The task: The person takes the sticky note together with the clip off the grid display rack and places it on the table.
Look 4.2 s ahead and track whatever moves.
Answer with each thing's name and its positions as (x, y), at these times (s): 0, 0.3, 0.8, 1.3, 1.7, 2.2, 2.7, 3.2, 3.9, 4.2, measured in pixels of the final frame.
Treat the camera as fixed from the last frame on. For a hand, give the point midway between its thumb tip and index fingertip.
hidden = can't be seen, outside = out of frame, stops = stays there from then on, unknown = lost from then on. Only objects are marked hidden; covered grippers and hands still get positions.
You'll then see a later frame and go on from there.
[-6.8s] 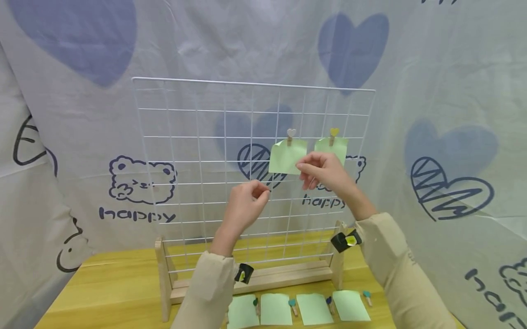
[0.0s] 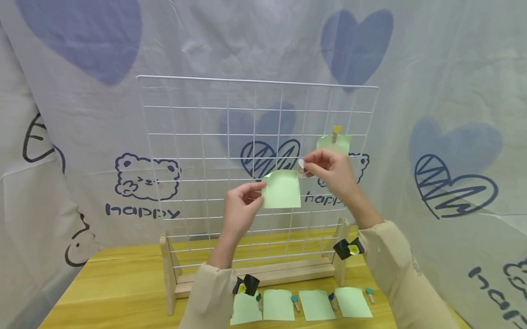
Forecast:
light green sticky note: (282, 189) (281, 200) (278, 218) (276, 233) (273, 246) (272, 259) (272, 274) (270, 285) (270, 305) (269, 314)
white heart clothespin: (301, 167) (303, 178) (306, 197) (306, 213) (305, 223) (304, 241) (301, 254) (294, 276) (292, 303) (293, 306)
left hand: (262, 191) (262, 201) (259, 218) (258, 232) (255, 244) (255, 256) (255, 269) (254, 279) (254, 297) (252, 306)
right hand: (301, 164) (303, 175) (305, 192) (306, 207) (305, 217) (303, 234) (299, 247) (293, 266) (289, 291) (290, 293)

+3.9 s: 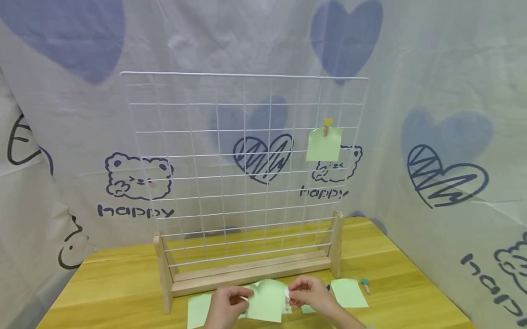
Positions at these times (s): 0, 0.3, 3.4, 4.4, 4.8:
light green sticky note: (266, 301) (265, 309) (265, 323) stops
white heart clothespin: (287, 297) (289, 300) hidden (286, 326) (286, 326)
left hand: (250, 293) (248, 301) (254, 312) (268, 293) (272, 283)
right hand: (285, 285) (286, 287) (288, 300) (297, 275) (300, 262)

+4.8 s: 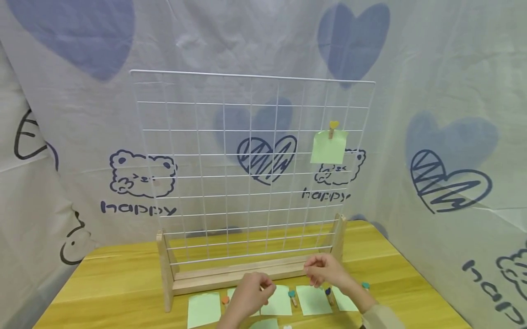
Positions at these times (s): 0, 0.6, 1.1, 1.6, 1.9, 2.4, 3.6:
left hand: (274, 284) (282, 262) (285, 245) (286, 228) (289, 222) (297, 205) unknown
right hand: (301, 264) (310, 244) (315, 224) (319, 201) (321, 190) (325, 171) unknown

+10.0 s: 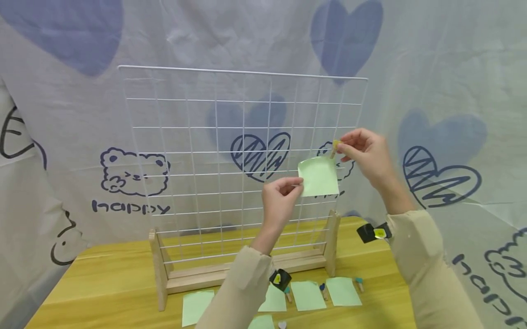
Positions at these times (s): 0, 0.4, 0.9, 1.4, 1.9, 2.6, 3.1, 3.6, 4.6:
light green sticky note: (319, 176) (315, 192) (313, 210) (306, 227) (304, 246) (304, 268) (300, 278) hidden hidden
yellow heart clothespin: (335, 148) (336, 169) (340, 193) (337, 214) (335, 235) (331, 260) (328, 275) (330, 288) hidden
left hand: (299, 183) (296, 196) (295, 213) (289, 230) (287, 247) (287, 267) (286, 277) unknown
right hand: (333, 145) (334, 164) (337, 188) (335, 206) (332, 227) (328, 250) (326, 265) (326, 277) unknown

